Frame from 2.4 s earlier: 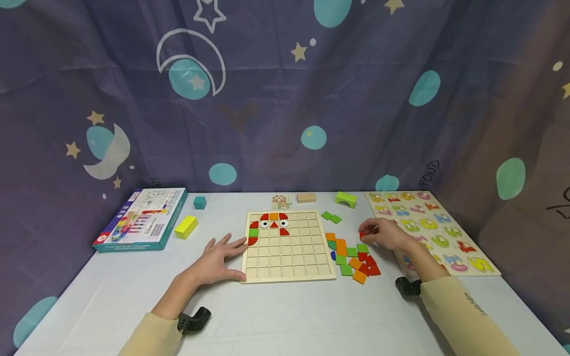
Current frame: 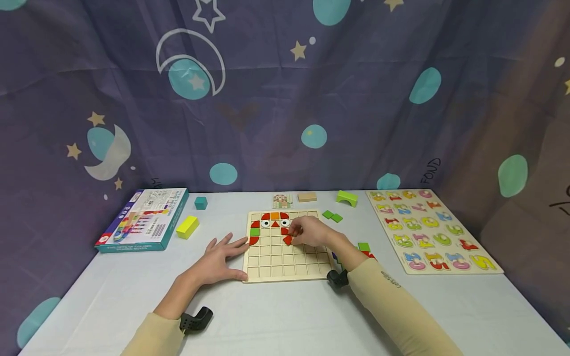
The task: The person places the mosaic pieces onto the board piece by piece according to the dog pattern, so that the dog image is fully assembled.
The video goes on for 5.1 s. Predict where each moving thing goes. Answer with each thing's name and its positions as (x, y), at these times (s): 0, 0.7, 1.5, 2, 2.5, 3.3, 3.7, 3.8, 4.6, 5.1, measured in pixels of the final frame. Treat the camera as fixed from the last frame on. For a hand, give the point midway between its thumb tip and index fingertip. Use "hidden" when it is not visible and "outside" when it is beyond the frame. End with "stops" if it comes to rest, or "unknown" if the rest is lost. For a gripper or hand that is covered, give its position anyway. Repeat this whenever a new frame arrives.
red quarter-circle tile: (372, 257) (372, 257) (372, 257) (372, 257) (372, 257) (372, 259) (374, 261) (374, 261) (345, 240) (314, 229)
right hand: (298, 241) (294, 242) (317, 236) (346, 240) (366, 251) (378, 262) (380, 264) (379, 263) (352, 240) (320, 228)

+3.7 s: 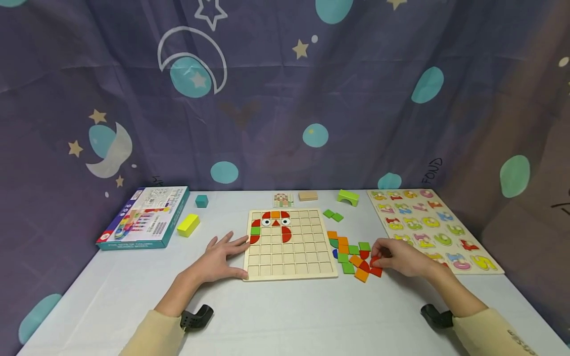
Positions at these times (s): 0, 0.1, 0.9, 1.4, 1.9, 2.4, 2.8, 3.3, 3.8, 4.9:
red quarter-circle tile: (375, 261) (375, 261) (346, 240) (315, 228) (289, 228) (275, 225) (266, 230) stops
right hand: (380, 264) (380, 263) (353, 240) (321, 228) (296, 227) (280, 224) (272, 228) (272, 230) (287, 227) (366, 255)

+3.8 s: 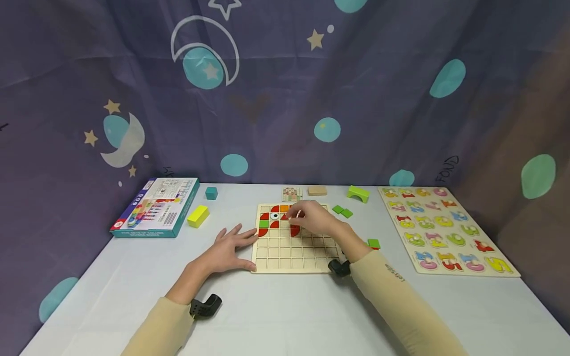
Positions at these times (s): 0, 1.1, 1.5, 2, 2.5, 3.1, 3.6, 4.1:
red quarter-circle tile: (386, 269) (386, 269) (386, 269) (385, 268) (386, 267) (386, 265) (383, 257) (370, 249)
right hand: (296, 222) (376, 253) (388, 260) (393, 271) (394, 272) (394, 271) (387, 260) (376, 250)

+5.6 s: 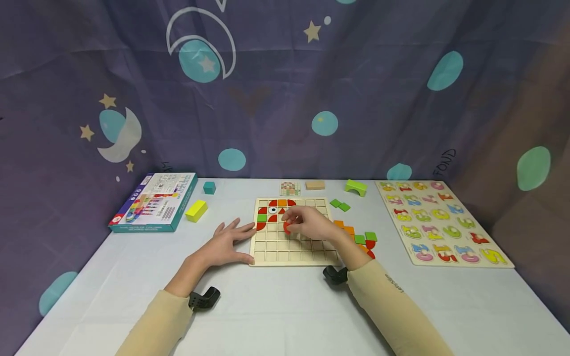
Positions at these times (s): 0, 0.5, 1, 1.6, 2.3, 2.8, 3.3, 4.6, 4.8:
red quarter-circle tile: (288, 227) (273, 225) stops
right hand: (293, 227) (279, 224) (278, 227) (279, 229) (309, 221) (342, 220) (360, 227) (359, 234) (357, 233)

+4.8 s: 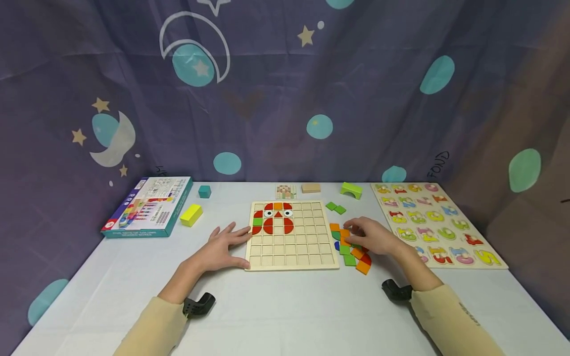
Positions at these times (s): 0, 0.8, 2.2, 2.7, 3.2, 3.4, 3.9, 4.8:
orange square tile: (345, 233) (344, 234) (277, 228) stops
right hand: (353, 236) (350, 232) (283, 227) (286, 227) (322, 223) (338, 225) (362, 234) (371, 240)

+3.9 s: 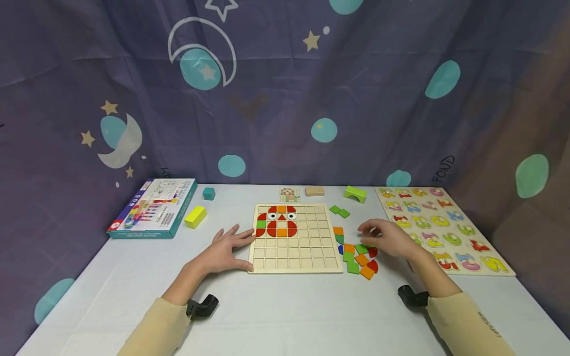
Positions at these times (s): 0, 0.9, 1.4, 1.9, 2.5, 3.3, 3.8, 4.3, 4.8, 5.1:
green square tile: (370, 243) (370, 242) (371, 243) (370, 242) (331, 233) (285, 239) (282, 243) stops
right hand: (366, 237) (375, 244) (377, 242) (376, 239) (339, 230) (292, 238) (288, 241) (298, 241) (342, 237) (358, 242)

